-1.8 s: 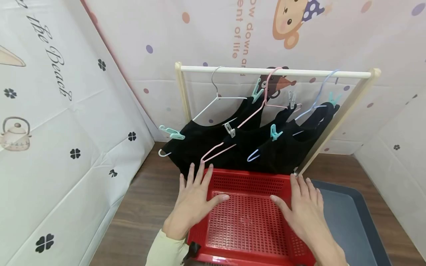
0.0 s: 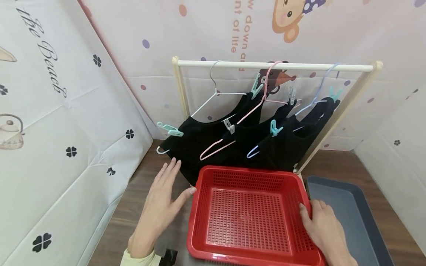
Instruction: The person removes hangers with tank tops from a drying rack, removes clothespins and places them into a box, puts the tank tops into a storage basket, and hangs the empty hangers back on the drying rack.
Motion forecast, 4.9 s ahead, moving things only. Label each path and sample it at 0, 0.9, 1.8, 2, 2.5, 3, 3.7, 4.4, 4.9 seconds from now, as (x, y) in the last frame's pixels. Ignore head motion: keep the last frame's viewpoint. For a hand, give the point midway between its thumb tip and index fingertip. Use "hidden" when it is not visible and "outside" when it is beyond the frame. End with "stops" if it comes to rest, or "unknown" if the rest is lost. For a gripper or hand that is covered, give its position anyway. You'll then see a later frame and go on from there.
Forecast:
white wire hanger: (216, 93) (216, 93) (217, 94) (217, 95) (214, 94) (206, 93) (202, 104) (185, 128) (164, 140)
black tank top: (201, 137) (201, 137) (201, 140) (200, 140) (199, 139) (194, 140) (190, 151) (179, 167) (171, 176)
mint green clothespin: (256, 86) (256, 86) (256, 86) (256, 86) (257, 88) (252, 85) (250, 95) (233, 114) (213, 125)
mint green clothespin: (171, 130) (171, 130) (171, 130) (171, 130) (169, 131) (159, 133) (154, 144) (139, 166) (121, 178)
left hand: (187, 176) (164, 139) (175, 142) (174, 141) (170, 139) (161, 141) (155, 152) (140, 172) (121, 185)

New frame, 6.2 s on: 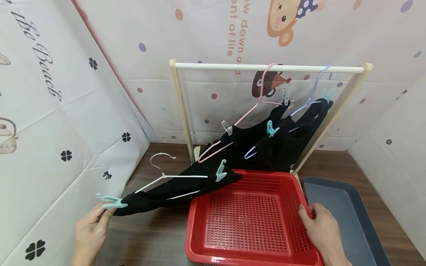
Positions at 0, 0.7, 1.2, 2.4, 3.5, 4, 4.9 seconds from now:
white wire hanger: (164, 177) (202, 179) (231, 177) (255, 178) stops
black tank top: (178, 191) (205, 198) (231, 196) (243, 200) stops
mint green clothespin: (221, 171) (260, 177) (293, 180) (304, 188) stops
mint green clothespin: (113, 202) (150, 195) (176, 186) (201, 182) stops
left hand: (116, 207) (151, 201) (177, 191) (202, 188) stops
right hand: (307, 212) (308, 212) (308, 213) (307, 212) (339, 190) (326, 179) (309, 175)

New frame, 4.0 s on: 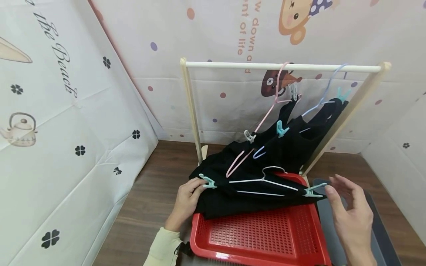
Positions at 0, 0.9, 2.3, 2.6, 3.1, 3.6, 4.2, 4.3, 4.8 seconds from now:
mint green clothespin: (313, 191) (312, 191) (314, 190) (314, 189) (316, 189) (336, 180) (371, 192) (372, 194) (357, 218)
right hand: (337, 182) (319, 178) (318, 190) (317, 190) (322, 187) (345, 179) (375, 191) (375, 194) (360, 214)

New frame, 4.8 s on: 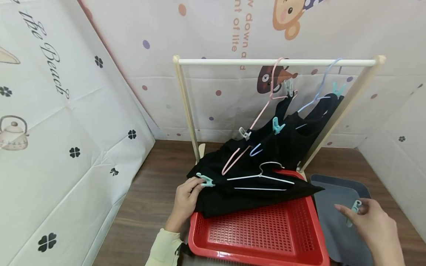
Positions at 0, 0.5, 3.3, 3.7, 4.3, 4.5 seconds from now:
mint green clothespin: (354, 212) (338, 225) hidden (329, 213) stops
right hand: (357, 208) (337, 226) unknown

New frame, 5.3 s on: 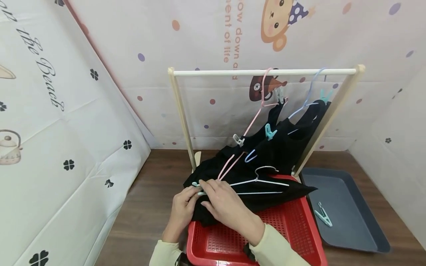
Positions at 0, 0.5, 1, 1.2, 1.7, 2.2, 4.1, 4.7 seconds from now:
black tank top: (249, 201) (249, 200) (248, 200) (249, 199) (227, 203) (244, 201) stops
mint green clothespin: (198, 187) (202, 194) (203, 190) (202, 196) (241, 201) (343, 192) (325, 225) (328, 229)
right hand: (201, 195) (201, 198) (201, 194) (200, 201) (240, 203) (342, 197) (335, 236) (333, 197)

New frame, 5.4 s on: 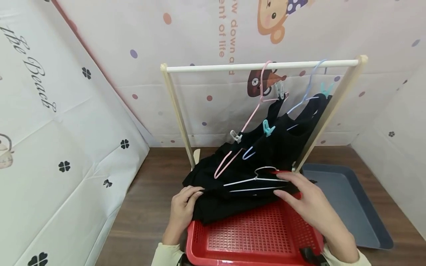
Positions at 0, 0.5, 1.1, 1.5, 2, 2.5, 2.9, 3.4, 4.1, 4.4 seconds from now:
black tank top: (243, 200) (242, 201) (241, 196) (240, 197) (240, 196) (238, 197) (238, 196) (236, 195) (236, 196) (237, 199)
left hand: (204, 192) (203, 192) (192, 192) (193, 194) (188, 194) (181, 193) (179, 193) (177, 193) (191, 189) (196, 191)
right hand: (280, 186) (273, 185) (273, 181) (272, 182) (274, 182) (273, 183) (276, 181) (275, 179) (268, 184) (265, 186)

